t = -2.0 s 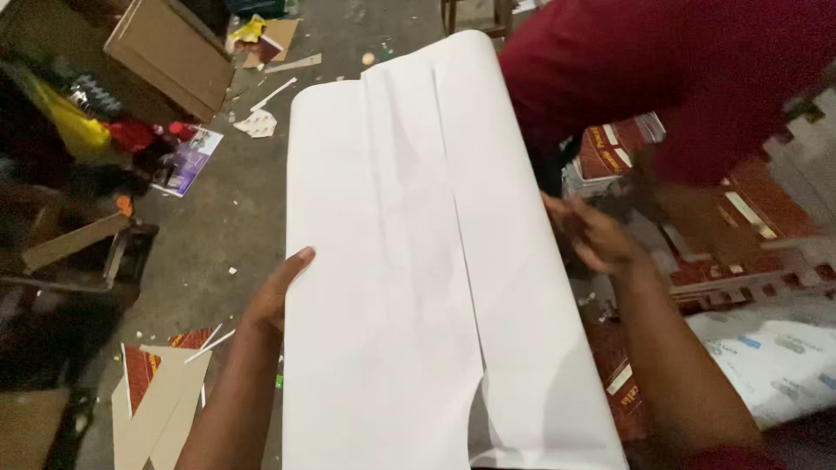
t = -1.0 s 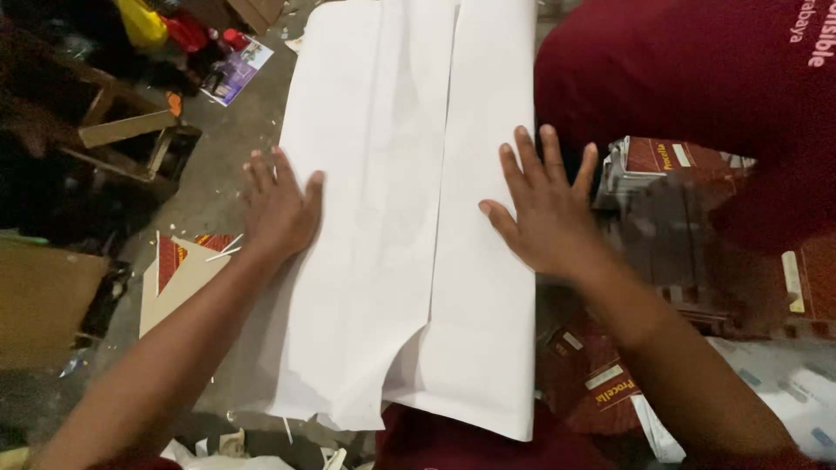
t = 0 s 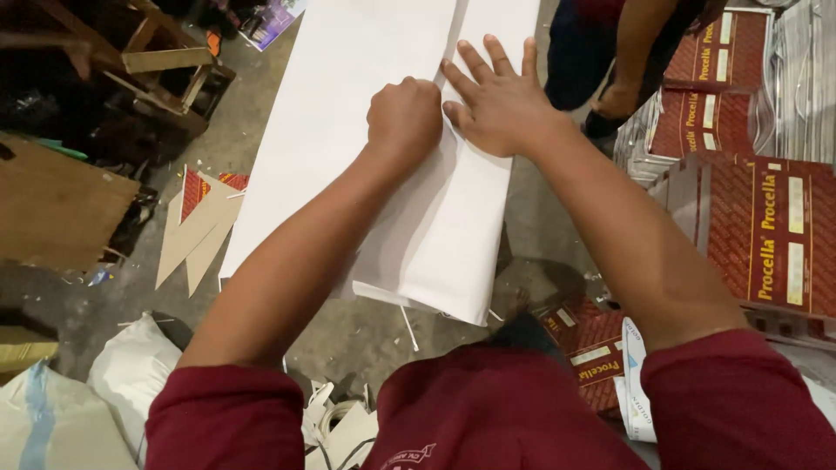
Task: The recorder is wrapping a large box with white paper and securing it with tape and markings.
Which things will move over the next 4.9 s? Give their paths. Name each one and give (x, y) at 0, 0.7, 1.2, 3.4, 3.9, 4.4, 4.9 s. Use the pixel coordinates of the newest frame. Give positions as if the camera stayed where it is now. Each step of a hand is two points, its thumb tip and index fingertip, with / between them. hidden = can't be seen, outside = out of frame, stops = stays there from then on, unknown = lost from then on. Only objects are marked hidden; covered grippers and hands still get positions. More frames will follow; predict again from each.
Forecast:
large box wrapped in white paper: (385, 144) (407, 150) (433, 103) (422, 94) (405, 124) (385, 135) (364, 169)
red tape dispenser with tape roll: hidden hidden hidden outside (733, 12) (481, 36) (446, 72)
left hand: (425, 109)/(424, 108) (454, 161)/(429, 153) (518, 198)/(444, 125) (505, 178)/(423, 129) (517, 155)/(416, 112) (513, 156)/(419, 126) (519, 161)/(422, 133)
right hand: (451, 105)/(448, 60) (481, 93)/(452, 94) (468, 130)/(433, 102) unknown

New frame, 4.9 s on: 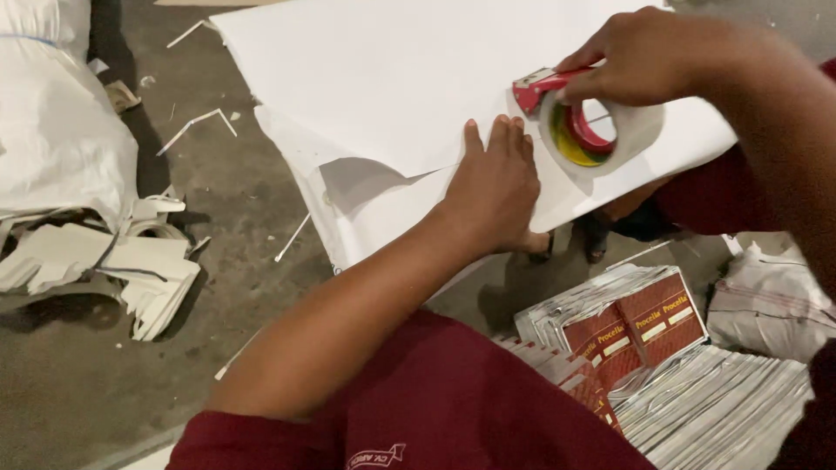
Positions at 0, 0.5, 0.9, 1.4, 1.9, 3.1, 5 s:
large box wrapped in white paper: (444, 91) (442, 101) (458, 113) (457, 119) (501, 131) (431, 119) (407, 196)
red tape dispenser with tape roll: (584, 117) (635, 186) (686, 263) (556, 382) (437, 431) outside (427, 210)
left hand: (540, 247)/(516, 133) (543, 245)/(524, 129) (547, 247)/(536, 133) (533, 248)/(599, 187) (484, 286)/(533, 247) (298, 245)/(379, 237) (631, 146)/(629, 135)
right hand: (564, 93)/(575, 68) (615, 166)/(627, 146) (650, 240)/(647, 218) (536, 369)/(535, 365) (448, 418)/(448, 408) outside (444, 147)/(473, 194)

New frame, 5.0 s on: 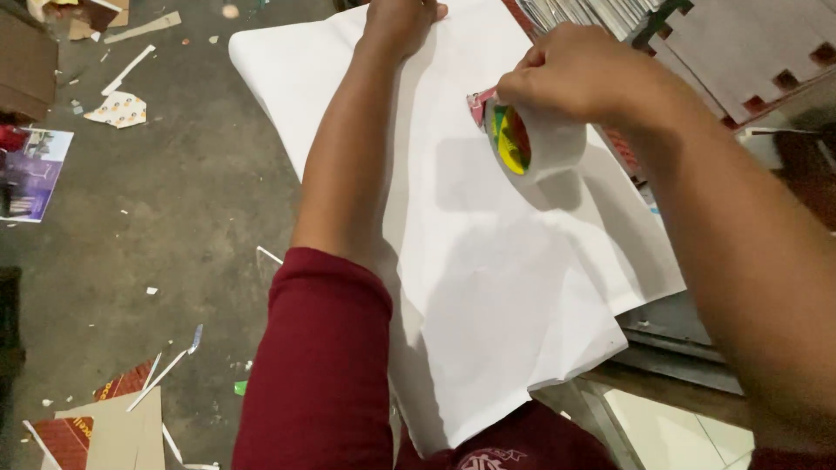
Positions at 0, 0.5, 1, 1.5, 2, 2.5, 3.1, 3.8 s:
large box wrapped in white paper: (457, 202) (430, 158) (397, 102) (402, 104) (404, 114) (421, 95) (447, 85) (426, 87)
red tape dispenser with tape roll: (525, 131) (537, 166) (521, 137) (620, 214) (569, 268) outside (479, 19) (479, 19)
right hand: (506, 91)/(526, 81) (534, 156)/(557, 127) (515, 149)/(538, 110) (606, 196)/(600, 159) (543, 256)/(566, 244) (561, 8)/outside (473, 55)/(440, 31) (460, 122)/(433, 65)

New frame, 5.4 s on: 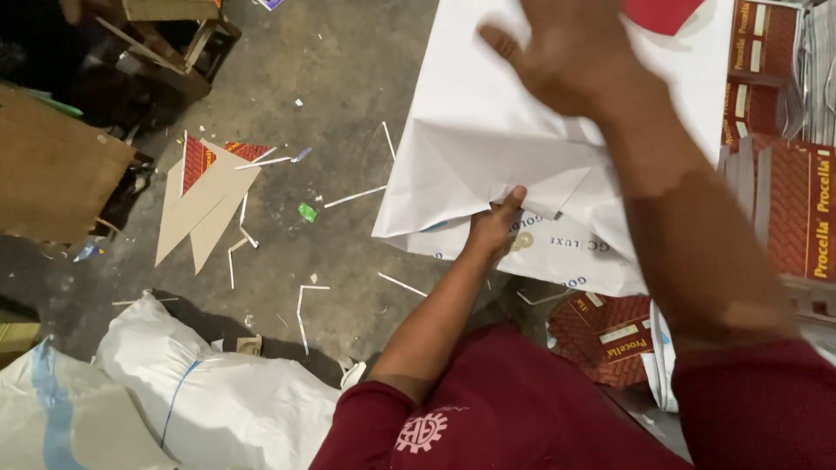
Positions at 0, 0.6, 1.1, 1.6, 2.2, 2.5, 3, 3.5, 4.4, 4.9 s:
large box wrapped in white paper: (555, 104) (569, 102) (562, 99) (570, 114) (566, 124) (585, 113) (574, 66) (567, 70) (552, 69) (559, 75)
left hand: (521, 191)/(514, 183) (521, 192)/(509, 181) (501, 252)/(501, 255) (419, 135)/(413, 134) (394, 254)/(386, 266) (563, 257)/(578, 204) (617, 217)/(671, 174) (604, 215)/(648, 177) (603, 201)/(652, 177) (603, 203)/(655, 182)

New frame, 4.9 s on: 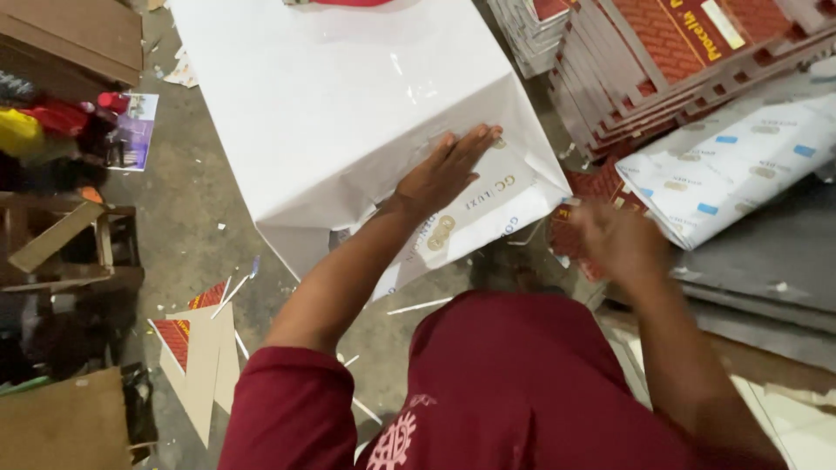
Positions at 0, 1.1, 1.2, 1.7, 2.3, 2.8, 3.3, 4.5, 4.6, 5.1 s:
large box wrapped in white paper: (366, 104) (357, 117) (361, 111) (353, 99) (367, 98) (355, 97) (356, 89) (359, 103) (360, 105) (370, 103)
left hand: (477, 172)/(494, 134) (472, 170)/(492, 133) (472, 168)/(493, 132) (451, 173)/(470, 135) (404, 205)/(416, 169) (525, 195)/(538, 156) (447, 224)/(449, 153) (424, 215)/(450, 151) (425, 215)/(452, 151) (423, 188)/(450, 152)
right hand: (572, 213)/(573, 210) (572, 199)/(588, 204) (556, 179)/(578, 171) (458, 198)/(469, 195) (443, 183)/(452, 182) (408, 200)/(415, 180) (502, 164)/(503, 174) (504, 127)/(498, 141) (504, 129)/(499, 143) (479, 260)/(482, 268)

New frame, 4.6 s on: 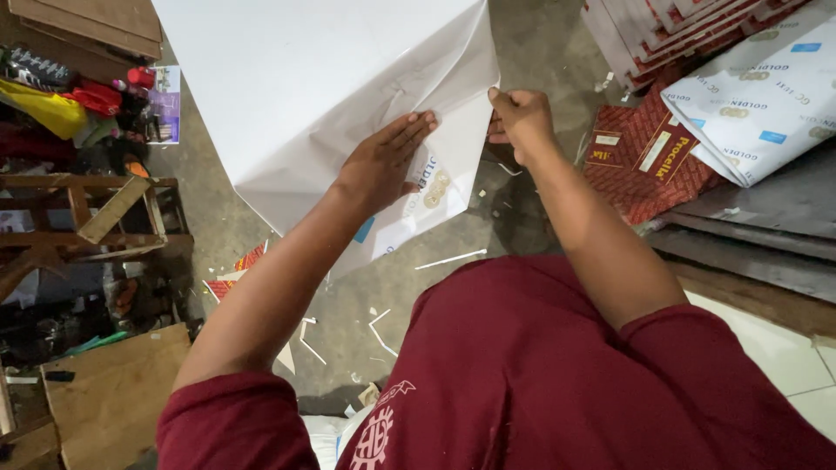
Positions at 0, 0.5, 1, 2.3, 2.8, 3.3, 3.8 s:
large box wrapped in white paper: (333, 85) (340, 82) (352, 102) (382, 111) (386, 97) (402, 108) (392, 108)
left hand: (414, 192)/(432, 122) (407, 164)/(431, 123) (410, 223)/(405, 192) (377, 218)/(373, 206) (374, 232)/(371, 214) (374, 220)/(387, 223) (405, 232)/(420, 242)
right hand: (491, 90)/(487, 106) (477, 232)/(481, 240) (416, 172)/(390, 153) (436, 189)/(395, 194) (433, 189)/(384, 189) (427, 193)/(376, 191) (426, 192)/(375, 188)

